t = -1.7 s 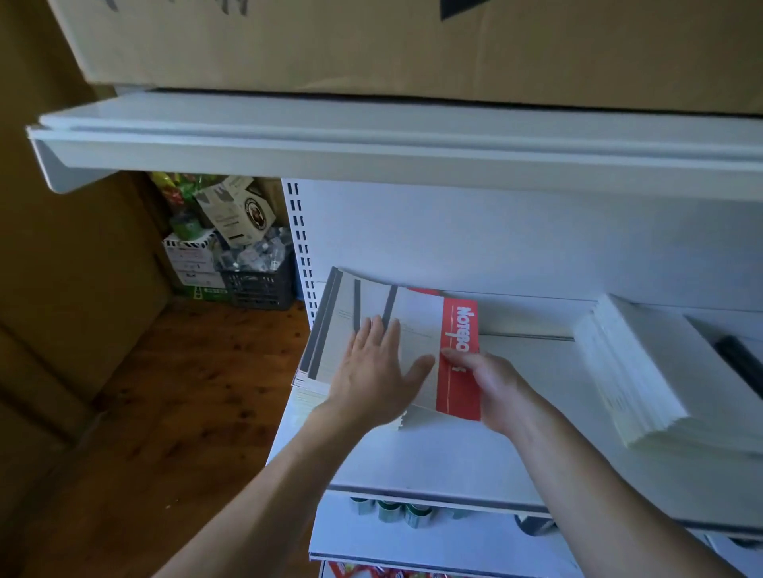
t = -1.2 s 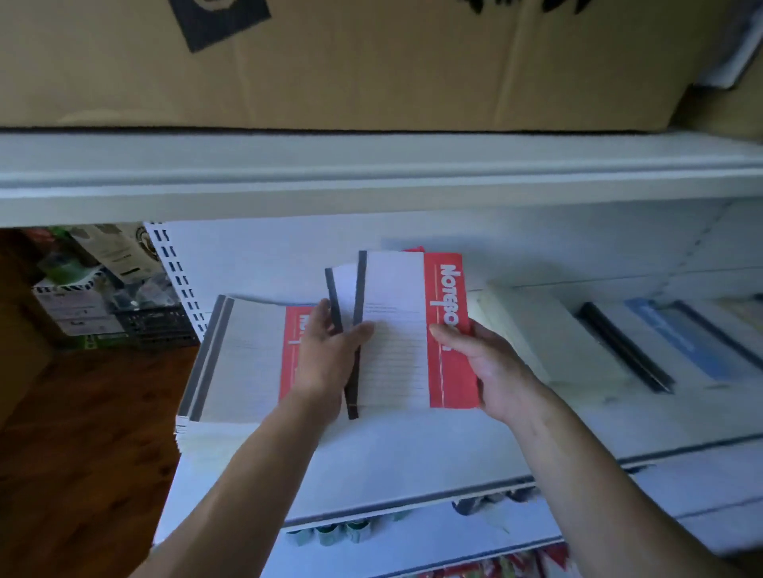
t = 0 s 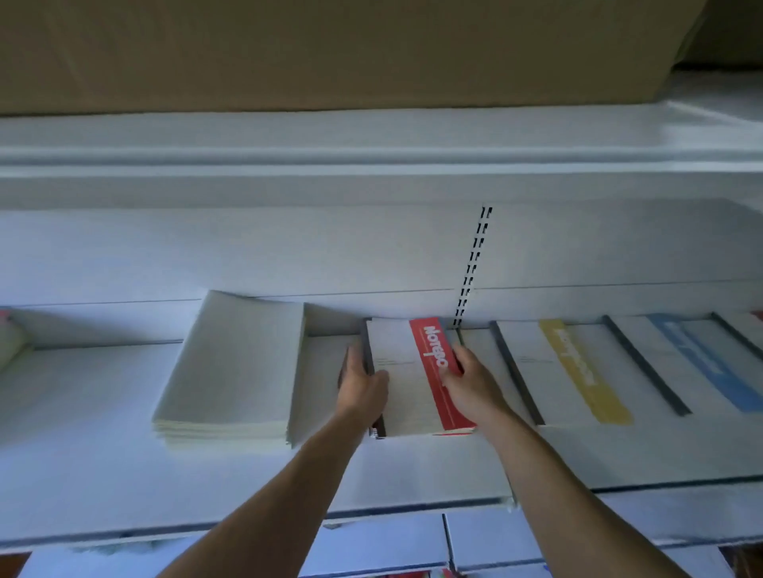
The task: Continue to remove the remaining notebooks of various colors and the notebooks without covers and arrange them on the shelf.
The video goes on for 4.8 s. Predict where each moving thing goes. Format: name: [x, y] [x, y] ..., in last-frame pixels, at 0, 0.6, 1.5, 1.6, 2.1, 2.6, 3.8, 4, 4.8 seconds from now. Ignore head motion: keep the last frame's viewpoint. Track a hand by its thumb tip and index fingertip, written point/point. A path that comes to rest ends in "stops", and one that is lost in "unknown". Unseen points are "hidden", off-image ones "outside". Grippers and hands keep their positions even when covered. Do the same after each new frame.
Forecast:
red-striped notebooks: [414, 375] [413, 376] [414, 371] [416, 373] [397, 366] stops
red-striped notebooks: outside outside outside outside outside outside [40, 372] [61, 358] [470, 419]
left hand: [386, 375]/[385, 346] [389, 351]/[367, 332] [421, 435]/[376, 351] [423, 434]/[378, 352] [310, 361]/[312, 352] outside outside outside [429, 434]/[427, 409]
right hand: [438, 356]/[436, 344] [434, 362]/[444, 334] [447, 371]/[441, 361] [445, 372]/[440, 361] [368, 335]/[367, 332] outside/[4, 387] outside outside [498, 466]/[513, 436]

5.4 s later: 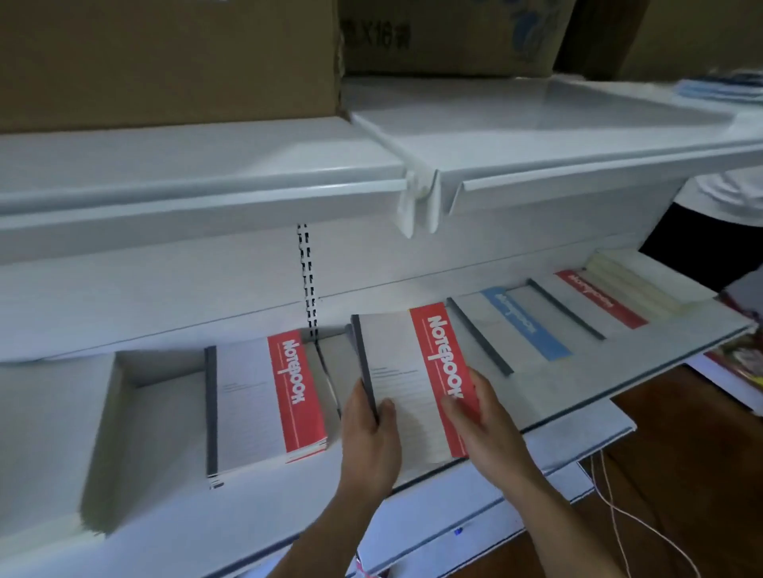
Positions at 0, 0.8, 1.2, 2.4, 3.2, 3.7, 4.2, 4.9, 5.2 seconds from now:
red-striped notebooks: [414, 384] [418, 354] [417, 355] hidden hidden hidden hidden [403, 360] [403, 360]
left hand: [385, 398]/[393, 374] [406, 360]/[395, 341] [426, 412]/[380, 349] unknown
right hand: [443, 390]/[455, 360] [434, 358]/[432, 326] [453, 402]/[445, 340] outside outside outside outside outside outside

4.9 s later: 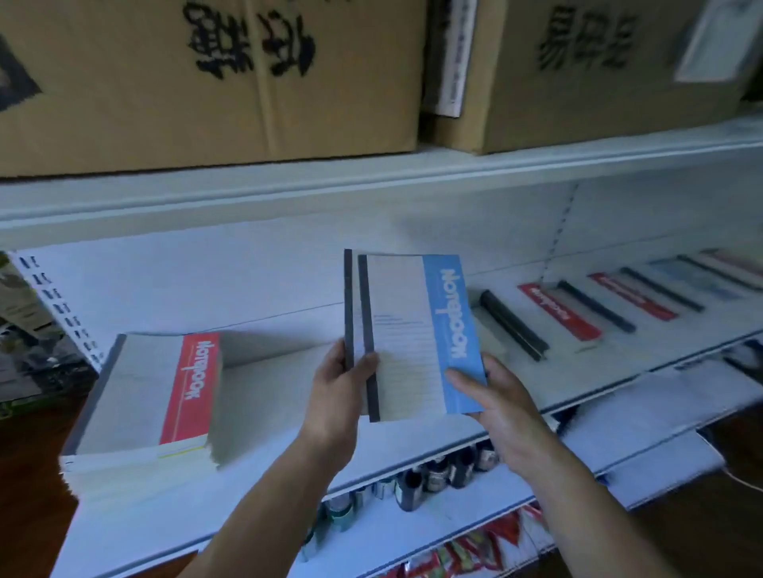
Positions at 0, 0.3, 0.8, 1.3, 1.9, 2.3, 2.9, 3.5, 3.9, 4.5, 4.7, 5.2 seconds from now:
blue-striped notebooks: [414, 336] [650, 356] outside [748, 275] [683, 286] [684, 284] stops
red-striped notebooks: [149, 391] [149, 391] [149, 391] [149, 391] [149, 391] [149, 391] [149, 391] [149, 391] [149, 391] [149, 391] [149, 391] [187, 384]
left hand: [374, 358]/[380, 337] [627, 368]/[630, 351] [745, 343]/[746, 333] [731, 273]/[730, 261] [688, 279]/[655, 270] [702, 273]/[675, 266] [703, 268]/[689, 265] [699, 292]/[673, 292] [673, 453]/[631, 460] [362, 505]/[334, 510] [256, 474]/[226, 466] [208, 428]/[183, 391]
right hand: [448, 372]/[444, 359] [690, 383]/[686, 367] outside outside [718, 280]/[709, 267] [716, 277]/[699, 265] [712, 278]/[695, 267] [677, 271]/[673, 274] [614, 376]/[603, 379] [355, 424]/[339, 417] [300, 407]/[292, 405] [236, 381]/[232, 400]

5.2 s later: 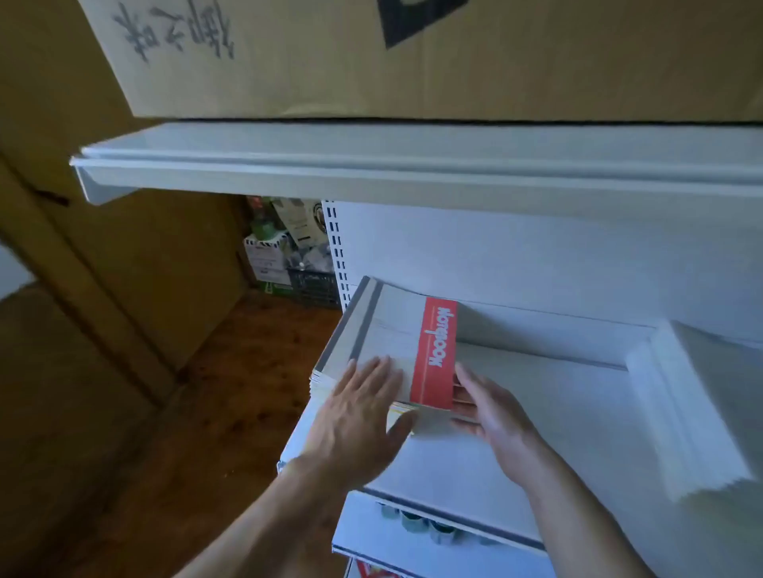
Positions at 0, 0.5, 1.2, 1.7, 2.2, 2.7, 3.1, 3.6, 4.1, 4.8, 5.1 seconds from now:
red-striped notebooks: [403, 343] [437, 368] [486, 372] outside hidden hidden hidden outside outside outside outside
left hand: [421, 407]/[406, 356] [405, 386]/[400, 336] [442, 344]/[442, 328] outside unknown
right hand: [452, 366]/[441, 383] [450, 390]/[447, 379] [508, 411]/[502, 390] outside unknown

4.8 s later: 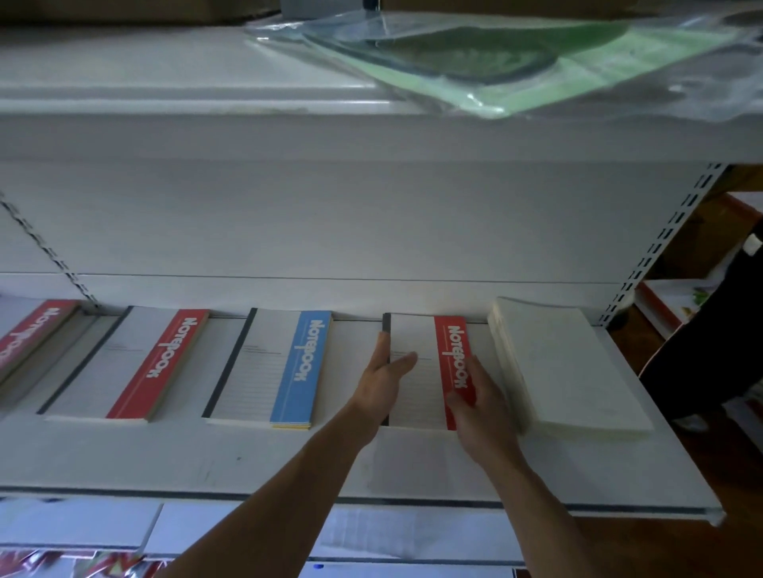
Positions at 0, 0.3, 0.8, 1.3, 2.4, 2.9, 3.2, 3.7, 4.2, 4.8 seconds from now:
red-striped notebooks: [429, 371] [419, 372] hidden hidden hidden hidden hidden hidden [342, 361] [342, 361]
left hand: [413, 356]/[415, 338] [391, 349]/[375, 324] outside outside outside outside outside outside outside outside
right hand: [450, 382]/[457, 346] [445, 370]/[450, 351] [10, 375]/[32, 366] outside outside outside outside outside outside outside

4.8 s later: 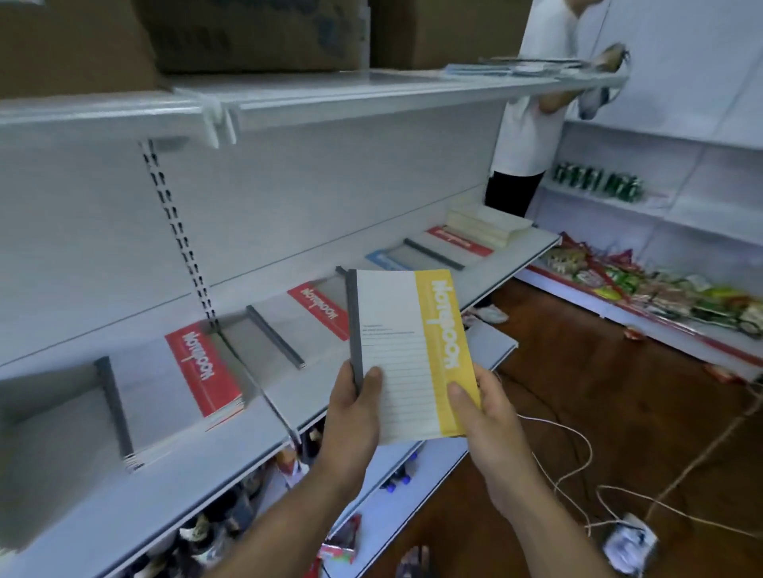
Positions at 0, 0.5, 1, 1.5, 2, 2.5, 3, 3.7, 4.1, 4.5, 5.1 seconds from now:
yellow-striped notebooks: [411, 354] [480, 239] [459, 236] [461, 240] [464, 235] [463, 236] [466, 224] hidden hidden hidden hidden
left hand: [376, 367]/[386, 357] [458, 243]/[465, 236] [443, 248]/[438, 242] [456, 241]/[430, 236] [485, 247]/[448, 230] [474, 259]/[446, 236] [460, 246]/[441, 241] outside unknown
right hand: [451, 382]/[444, 366] [504, 254]/[505, 245] [481, 235]/[476, 228] [477, 239]/[469, 225] [479, 243]/[470, 228] [483, 256]/[473, 237] [462, 241]/[453, 237] [215, 491]/[194, 483] outside outside unknown

